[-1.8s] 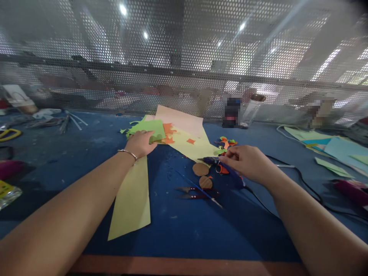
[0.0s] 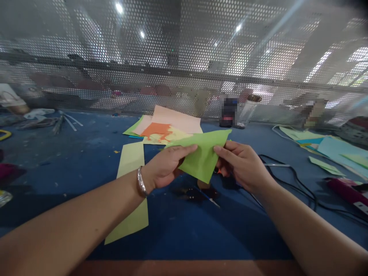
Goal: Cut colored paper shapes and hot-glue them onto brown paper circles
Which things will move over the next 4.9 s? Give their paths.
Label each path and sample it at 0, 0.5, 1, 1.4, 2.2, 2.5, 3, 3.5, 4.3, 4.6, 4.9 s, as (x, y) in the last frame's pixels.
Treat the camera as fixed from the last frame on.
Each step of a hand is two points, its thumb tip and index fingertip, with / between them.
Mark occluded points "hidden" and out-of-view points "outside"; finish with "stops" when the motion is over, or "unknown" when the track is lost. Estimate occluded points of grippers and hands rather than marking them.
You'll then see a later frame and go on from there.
light green paper sheet: (202, 153) (170, 133) (181, 136) (190, 140) (190, 138) (189, 139) (192, 137) (193, 140) (191, 138) (188, 135) (194, 139)
large brown paper circle: (198, 169) (197, 169) (199, 155) (199, 156) (198, 156) (197, 158) (202, 156) (203, 157) (201, 156) (196, 152) (197, 156)
left hand: (196, 141)/(202, 151) (177, 130)/(160, 150) unknown
right hand: (214, 148)/(216, 158) (200, 176)/(211, 178) (207, 157)/(209, 165) (207, 153)/(209, 162) (207, 158)/(207, 148) (204, 168)/(198, 149) (200, 165)/(210, 151) (200, 165)/(212, 153) (201, 164)/(208, 152) (201, 156)/(211, 147) (205, 153)/(210, 157)

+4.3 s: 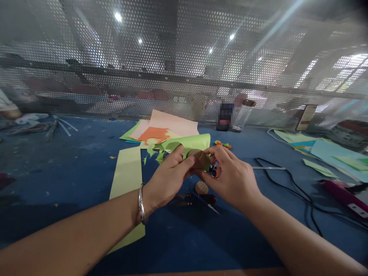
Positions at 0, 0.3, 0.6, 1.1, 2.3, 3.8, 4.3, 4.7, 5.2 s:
light green paper sheet: (189, 143) (186, 141) (192, 145) (182, 138) (176, 132) (182, 135) (184, 135) (188, 137) (192, 139)
large brown paper circle: (199, 161) (194, 157) (195, 162) (183, 151) (177, 145) (186, 148) (185, 148) (191, 151) (194, 155)
thread snips: (194, 200) (194, 200) (194, 200) (194, 200) (203, 167) (216, 156) (217, 156) (209, 155) (208, 153)
left hand: (201, 156)/(196, 158) (197, 155)/(192, 158) (203, 161)/(200, 158) (188, 149)/(178, 155) (180, 144)/(172, 148) (191, 148)/(181, 147) (191, 147)/(186, 143) (196, 151)/(185, 148) (199, 155)/(193, 151)
right hand: (200, 170)/(206, 157) (199, 162)/(209, 152) (203, 159)/(209, 163) (218, 163)/(226, 168) (214, 171)/(212, 170) (218, 145)/(209, 160) (219, 145)/(209, 162) (209, 151)/(208, 169) (209, 151)/(212, 170)

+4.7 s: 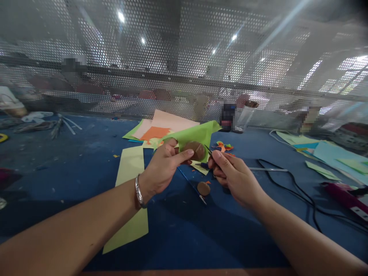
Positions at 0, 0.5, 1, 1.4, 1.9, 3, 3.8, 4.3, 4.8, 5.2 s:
light green paper sheet: (192, 136) (196, 139) (197, 138) (197, 142) (198, 144) (190, 141) (193, 144) (183, 138) stops
large brown paper circle: (194, 151) (198, 155) (198, 154) (198, 156) (197, 158) (190, 153) (199, 158) (190, 151) stops
thread snips: (212, 155) (212, 153) (212, 153) (212, 153) (209, 155) (210, 155) (228, 153) (210, 154) stops
left hand: (199, 151)/(189, 147) (203, 155)/(196, 150) (201, 154)/(198, 148) (201, 154)/(199, 145) (204, 155)/(199, 151) (195, 151)/(187, 139) (208, 159)/(209, 154) (201, 151)/(202, 148) (202, 152)/(203, 151) (200, 150)/(199, 146)
right hand: (212, 151)/(211, 168) (213, 151)/(215, 170) (212, 151)/(216, 170) (212, 152)/(216, 171) (211, 153)/(217, 172) (212, 150)/(215, 171) (207, 160)/(212, 163) (212, 151)/(209, 170) stops

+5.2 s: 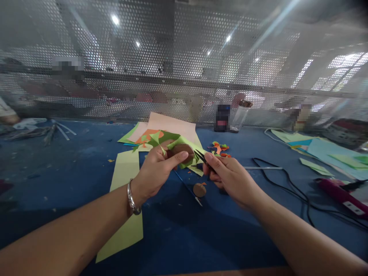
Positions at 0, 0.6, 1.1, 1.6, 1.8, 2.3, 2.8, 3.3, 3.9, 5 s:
light green paper sheet: (175, 142) (175, 142) (183, 144) (183, 144) (184, 146) (185, 149) (183, 147) (182, 145) (183, 146) (178, 152)
large brown paper circle: (183, 155) (184, 155) (186, 158) (186, 159) (187, 161) (190, 165) (190, 164) (190, 164) (190, 165) (190, 167)
thread snips: (202, 157) (203, 158) (203, 160) (202, 159) (202, 160) (203, 162) (203, 162) (204, 163) stops
left hand: (192, 153)/(191, 149) (193, 154)/(194, 156) (195, 155)/(189, 147) (196, 157)/(190, 148) (197, 159)/(191, 147) (201, 165)/(202, 163) (198, 163)/(196, 165) (199, 165)/(199, 166) (198, 169)/(199, 166) (197, 172)/(200, 169)
right hand: (204, 152)/(206, 174) (206, 153)/(209, 175) (205, 153)/(208, 176) (204, 152)/(207, 175) (203, 153)/(206, 175) (203, 156)/(208, 177) (203, 156)/(210, 177) (203, 159)/(212, 176) (203, 159)/(212, 177) (202, 162)/(214, 179)

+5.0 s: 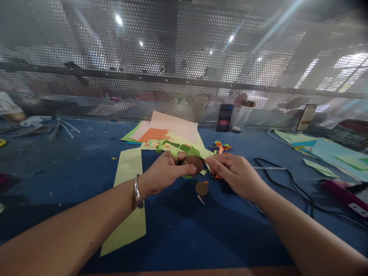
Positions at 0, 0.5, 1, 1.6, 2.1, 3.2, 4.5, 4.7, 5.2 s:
light green paper sheet: (182, 150) (181, 152) (181, 152) (182, 152) (183, 151) (184, 151) (190, 156) (187, 160) (190, 144)
large brown paper circle: (194, 165) (195, 166) (194, 167) (194, 165) (193, 165) (194, 164) (195, 171) (197, 173) (192, 155)
thread snips: (207, 164) (207, 163) (206, 164) (206, 164) (206, 163) (207, 163) (211, 156) (211, 159) (212, 151)
left hand: (201, 170)/(203, 167) (201, 170)/(203, 169) (202, 172)/(205, 173) (202, 170)/(203, 170) (201, 171)/(200, 173) (199, 171)/(202, 171) (200, 179)/(203, 179) (203, 181)/(204, 179) (200, 155)/(202, 154)
right hand: (206, 159)/(217, 176) (206, 160)/(216, 177) (206, 160)/(217, 177) (205, 160)/(217, 177) (206, 160)/(217, 176) (207, 159)/(218, 175) (203, 162)/(210, 171) (199, 169)/(207, 173) (211, 153)/(209, 167)

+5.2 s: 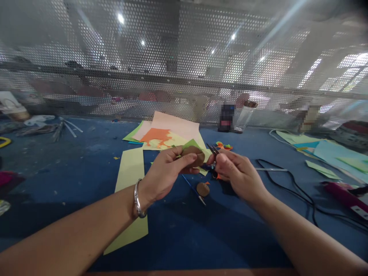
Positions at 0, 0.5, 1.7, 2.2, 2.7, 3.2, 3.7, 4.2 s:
light green paper sheet: (192, 146) (195, 150) (197, 152) stops
large brown paper circle: (194, 156) (197, 161) (198, 166) (198, 164) (196, 163) stops
thread snips: (214, 153) (208, 156) (209, 161) stops
left hand: (202, 156)/(204, 155) (205, 161)/(205, 157) (205, 164)/(201, 159) (204, 163)/(199, 157) (202, 163)/(200, 159) (203, 163)/(202, 161) (202, 163)/(200, 161) (203, 167)/(202, 163)
right hand: (213, 155)/(211, 168) (210, 155)/(210, 173) (209, 158)/(213, 176) (209, 158)/(215, 175) stops

